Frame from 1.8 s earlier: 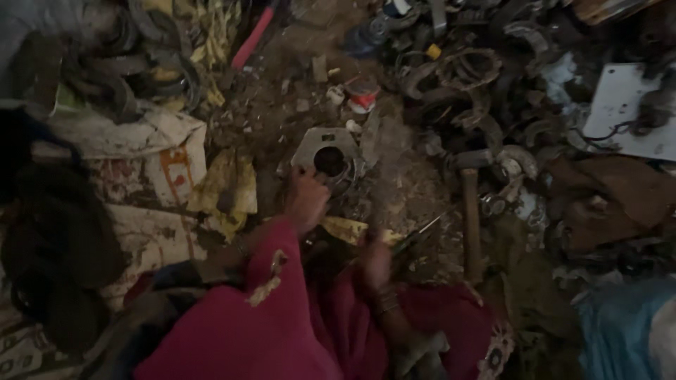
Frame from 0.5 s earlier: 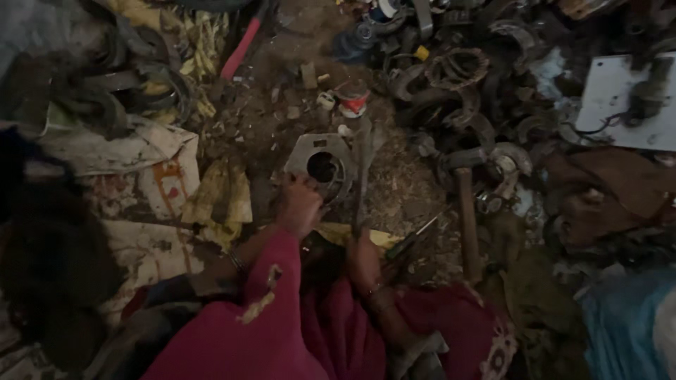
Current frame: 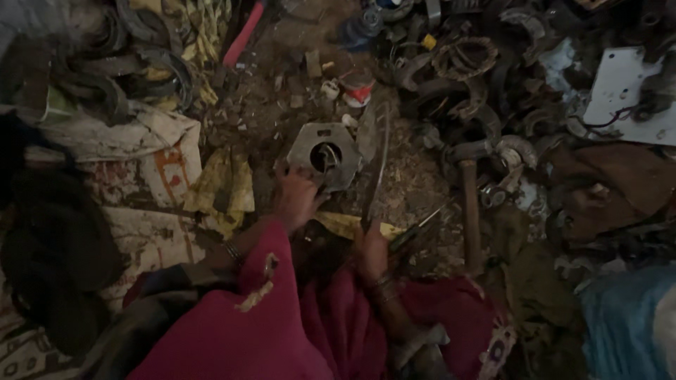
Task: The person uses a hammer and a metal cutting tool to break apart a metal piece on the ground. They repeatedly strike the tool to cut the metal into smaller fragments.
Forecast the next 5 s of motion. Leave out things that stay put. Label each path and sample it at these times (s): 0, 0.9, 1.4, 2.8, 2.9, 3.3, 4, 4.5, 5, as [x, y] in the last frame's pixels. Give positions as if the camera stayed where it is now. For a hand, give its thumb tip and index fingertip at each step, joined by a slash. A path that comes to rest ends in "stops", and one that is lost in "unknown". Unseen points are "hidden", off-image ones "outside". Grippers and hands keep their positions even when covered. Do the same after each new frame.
long curved machete blade: [379, 174] [352, 180] [348, 190] [476, 256] [380, 185] [468, 208] [360, 191] [361, 191] [373, 189]
left hand: [324, 193]/[320, 178] [308, 173]/[310, 167] [313, 196]/[308, 155] [316, 176]/[321, 159] [314, 186]/[323, 156] [311, 183]/[312, 181] [311, 187]/[323, 163] [311, 189]/[321, 167] [306, 191]/[304, 196]
right hand: [355, 229]/[364, 228] [350, 237]/[357, 228] [345, 239]/[353, 232] [372, 241]/[374, 238] [354, 240]/[360, 233] [374, 237]/[384, 231] [355, 239]/[366, 231] [359, 240]/[370, 233] [361, 230]/[371, 226]

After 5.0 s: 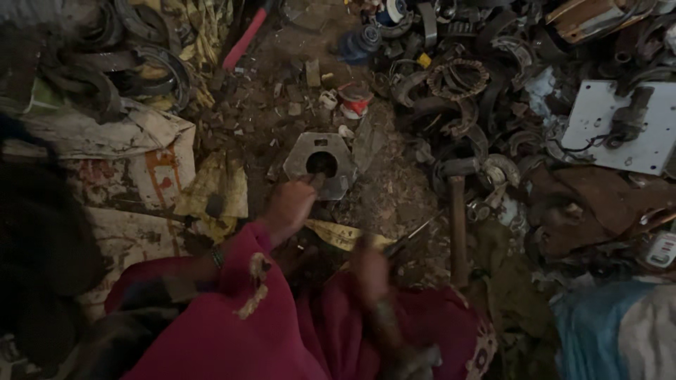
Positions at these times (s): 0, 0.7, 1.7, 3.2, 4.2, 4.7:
long curved machete blade: [370, 201] [391, 202] [379, 191] [378, 192] [372, 202] [362, 193]
left hand: [304, 201]/[301, 205] [299, 200]/[297, 204] [301, 195]/[303, 184] [295, 197]/[298, 188] [305, 199]/[320, 167] [307, 192]/[321, 168]
right hand: [356, 241]/[366, 237] [370, 252]/[390, 239] [364, 250]/[374, 243] [359, 251]/[376, 239] [359, 247]/[375, 236] [355, 248]/[361, 239]

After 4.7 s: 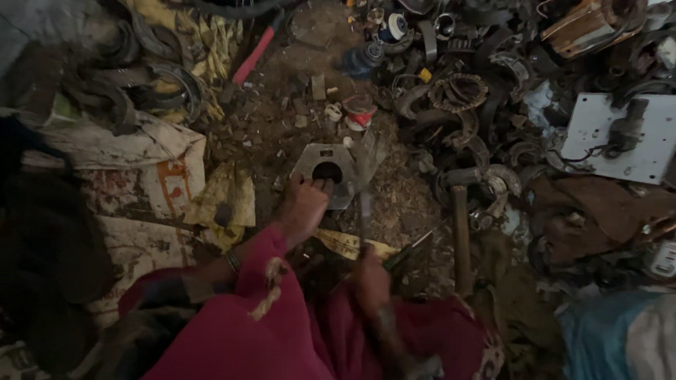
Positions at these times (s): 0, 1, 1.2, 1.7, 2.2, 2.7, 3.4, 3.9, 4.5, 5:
long curved machete blade: [365, 203] [367, 200] [457, 195] [432, 188] [416, 185] [395, 200] [509, 232] [504, 223] [507, 250] [442, 212]
small curved metal piece: [325, 188] [327, 182] [325, 182] [324, 178] [322, 177] [320, 184] [323, 184] [322, 184] [324, 186] [311, 186]
left hand: [311, 201]/[325, 178] [315, 207]/[327, 176] [317, 212]/[327, 173] [311, 212]/[325, 174] [304, 185]/[321, 168] [310, 201]/[326, 171] [309, 200]/[324, 175] [306, 208]/[323, 177] [312, 201]/[323, 180] [299, 208]/[311, 184]
right hand: [358, 258]/[364, 249] [357, 260]/[366, 248] [385, 261]/[406, 244] [386, 253]/[403, 242] [377, 261]/[391, 252] [373, 252]/[387, 238] [398, 252]/[407, 248] [397, 255]/[401, 254] [392, 255]/[398, 252] [380, 253]/[389, 248]

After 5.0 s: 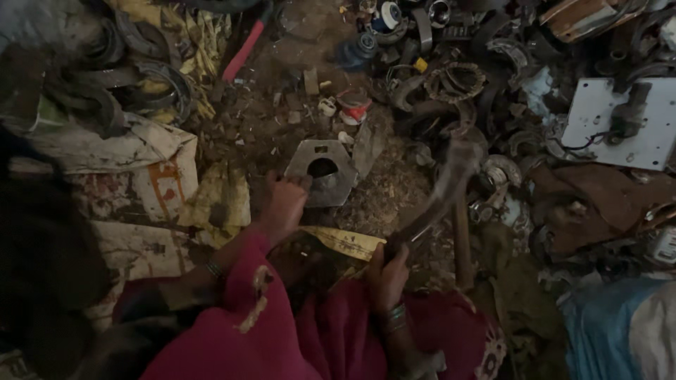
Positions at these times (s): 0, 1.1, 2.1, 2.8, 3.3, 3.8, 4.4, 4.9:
long curved machete blade: [438, 206] [401, 221] [354, 203] [375, 192] [376, 207] [382, 217] [379, 221] [372, 218]
left hand: [294, 206]/[305, 182] [291, 206]/[299, 183] [295, 206]/[299, 190] [296, 207]/[302, 188] [295, 206]/[306, 181] [278, 214]/[265, 211] [158, 247]/[147, 226] [197, 244]/[187, 237]
right hand: [377, 249]/[386, 244] [360, 253]/[370, 243] [351, 250]/[362, 241] [358, 252]/[368, 243] [362, 248]/[372, 243] [378, 258]/[382, 251] [372, 265]/[378, 258] [368, 261]/[375, 254]

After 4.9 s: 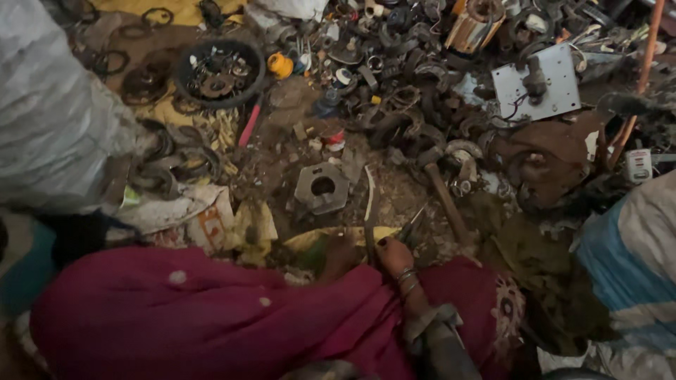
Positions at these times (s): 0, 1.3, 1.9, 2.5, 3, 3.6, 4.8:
long curved machete blade: [371, 211] [378, 205] [374, 203] [379, 203] [378, 199] [377, 202] [362, 203]
small curved metal piece: hidden [332, 198] [320, 184] [321, 183] [333, 181] stops
left hand: [237, 228]/[229, 227] [331, 216]/[328, 211] [322, 198]/[312, 193] [334, 181]/[322, 176] [327, 172]/[321, 177] [334, 178]/[327, 184] [331, 176]/[326, 202]
right hand: [378, 247]/[383, 242] [373, 240]/[384, 234] [373, 243]/[383, 239] [370, 248]/[386, 240] [372, 233]/[377, 240] [383, 224]/[370, 225] [368, 248]/[375, 250]

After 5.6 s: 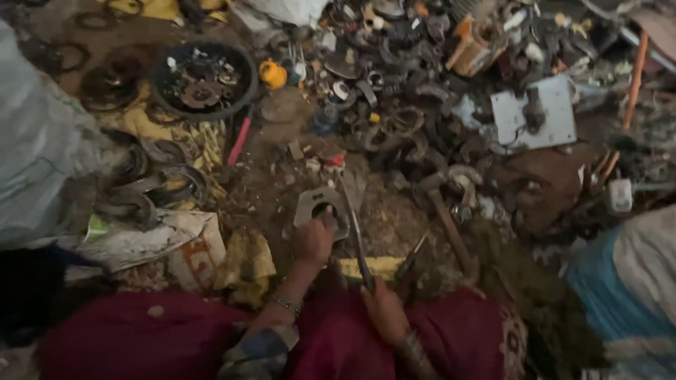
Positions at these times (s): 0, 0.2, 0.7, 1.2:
long curved machete blade: [355, 230] [422, 206] [376, 212] [365, 224]
right hand: [363, 282]/[373, 273] [393, 276]/[400, 268] [378, 279]/[388, 272] [374, 277]/[387, 260]

